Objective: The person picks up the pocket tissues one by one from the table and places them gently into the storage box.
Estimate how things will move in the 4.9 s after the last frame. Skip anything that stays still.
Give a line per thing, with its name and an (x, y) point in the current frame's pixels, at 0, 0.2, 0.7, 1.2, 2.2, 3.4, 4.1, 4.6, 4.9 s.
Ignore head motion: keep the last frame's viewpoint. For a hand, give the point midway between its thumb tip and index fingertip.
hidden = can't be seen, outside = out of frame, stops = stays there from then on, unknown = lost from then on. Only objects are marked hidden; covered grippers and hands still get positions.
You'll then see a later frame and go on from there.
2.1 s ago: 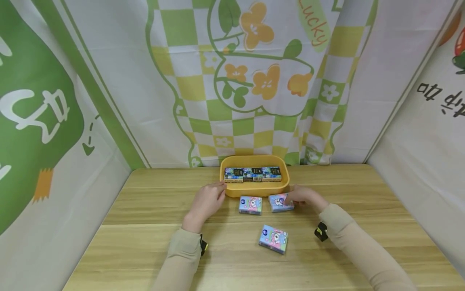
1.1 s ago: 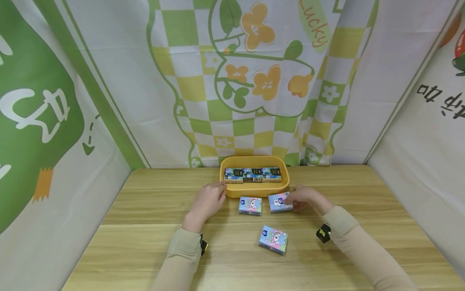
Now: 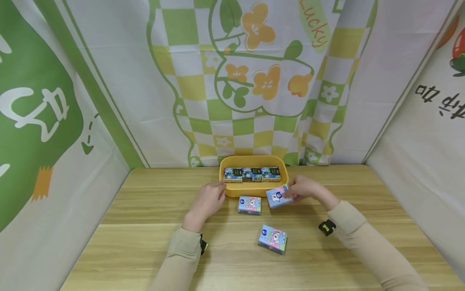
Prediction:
light blue cartoon pocket tissue pack: (280, 196) (278, 193) (272, 187) (266, 179) (254, 176) (247, 178) (242, 181) (239, 180) (238, 181)
right hand: (280, 193) (278, 190) (273, 184) (266, 178) (252, 174) (243, 175) (238, 177) (236, 176) (235, 178)

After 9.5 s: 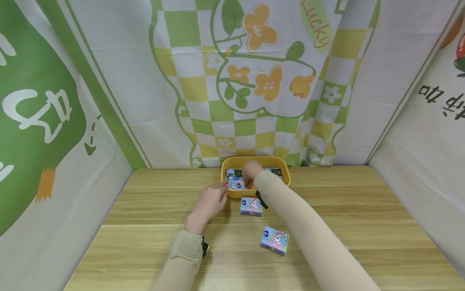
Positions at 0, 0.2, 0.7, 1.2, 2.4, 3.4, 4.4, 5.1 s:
right hand: (242, 184) (241, 184) (240, 183) (239, 176) (243, 185) (254, 195) (255, 206) (253, 208)

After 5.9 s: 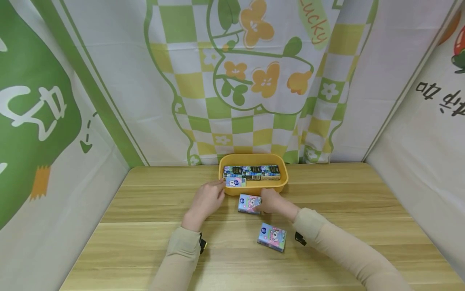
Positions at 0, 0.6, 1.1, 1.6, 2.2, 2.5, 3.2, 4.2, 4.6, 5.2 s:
light blue cartoon pocket tissue pack: (250, 204) (250, 205) (249, 207) (249, 207) (248, 207) (248, 207) (248, 202) (252, 188) (254, 179) (255, 174)
right hand: (250, 205) (250, 203) (249, 205) (249, 203) (248, 205) (248, 204) (247, 198) (249, 181) (251, 175) (255, 170)

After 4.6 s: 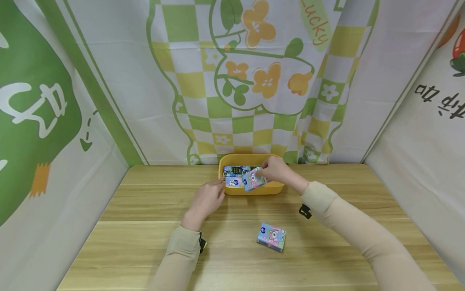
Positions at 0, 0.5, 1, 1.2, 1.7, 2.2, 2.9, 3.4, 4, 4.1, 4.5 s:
right hand: (251, 175) (255, 170) (255, 166) (253, 166) (253, 164) (252, 166) (250, 171) (252, 176) (253, 175) stops

